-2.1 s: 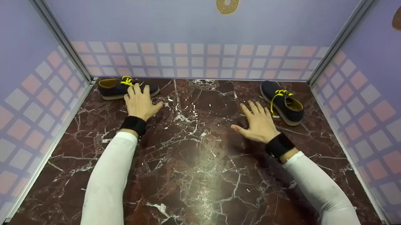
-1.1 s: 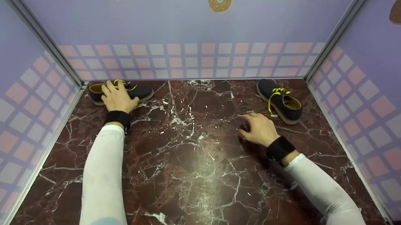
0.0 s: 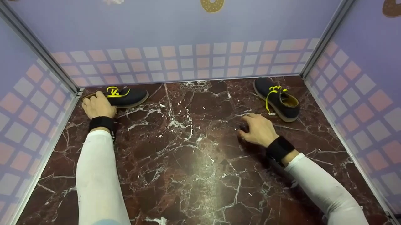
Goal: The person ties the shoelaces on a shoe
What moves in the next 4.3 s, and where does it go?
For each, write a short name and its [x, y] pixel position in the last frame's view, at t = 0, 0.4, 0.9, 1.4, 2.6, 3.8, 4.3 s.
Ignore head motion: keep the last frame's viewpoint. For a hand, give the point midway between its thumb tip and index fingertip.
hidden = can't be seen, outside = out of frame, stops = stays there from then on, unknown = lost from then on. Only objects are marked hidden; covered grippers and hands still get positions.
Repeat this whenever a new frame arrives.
navy shoe with yellow laces: [117, 97] [117, 98] [119, 97] [123, 97] [157, 98] [182, 127] [192, 137]
left hand: [104, 99] [106, 101] [110, 96] [116, 91] [149, 91] [176, 121] [192, 138]
right hand: [239, 123] [238, 124] [238, 126] [238, 126] [233, 131] [226, 132] [222, 134]

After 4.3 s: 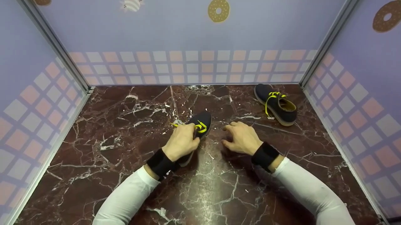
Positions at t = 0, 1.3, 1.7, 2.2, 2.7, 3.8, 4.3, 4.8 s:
navy shoe with yellow laces: [194, 133] [201, 143] [201, 143] [209, 143] [206, 146] stops
left hand: [194, 135] [192, 131] [194, 119] [200, 112] [206, 116] [210, 124] [208, 118] [208, 115]
right hand: [222, 133] [208, 128] [212, 115] [216, 103] [207, 113] [202, 110] [207, 109] [214, 115]

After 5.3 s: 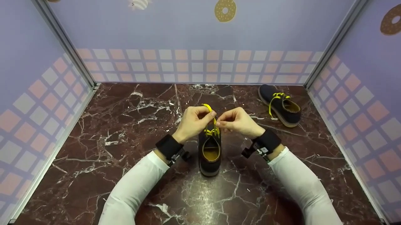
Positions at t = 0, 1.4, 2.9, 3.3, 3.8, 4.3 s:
left hand: [213, 113] [212, 114] [194, 105] [183, 113] [191, 116] [207, 134]
right hand: [215, 123] [209, 121] [230, 102] [235, 113] [229, 123] [220, 131]

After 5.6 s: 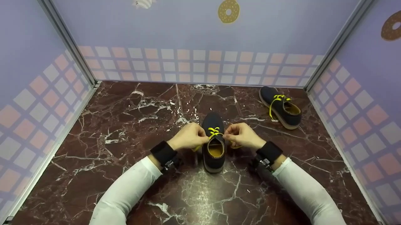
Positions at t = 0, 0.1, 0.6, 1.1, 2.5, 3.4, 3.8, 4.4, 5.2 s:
left hand: [204, 140] [204, 141] [210, 132] [213, 127] [214, 126] [213, 129] [213, 127] [212, 126] [208, 128]
right hand: [222, 135] [222, 136] [222, 136] [223, 136] [226, 118] [198, 118] [200, 115] [213, 125] [214, 124]

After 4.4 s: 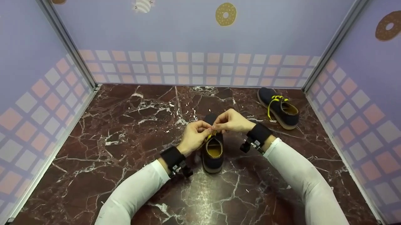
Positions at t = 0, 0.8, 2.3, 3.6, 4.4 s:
left hand: [211, 127] [207, 129] [210, 131] [222, 132] [220, 135]

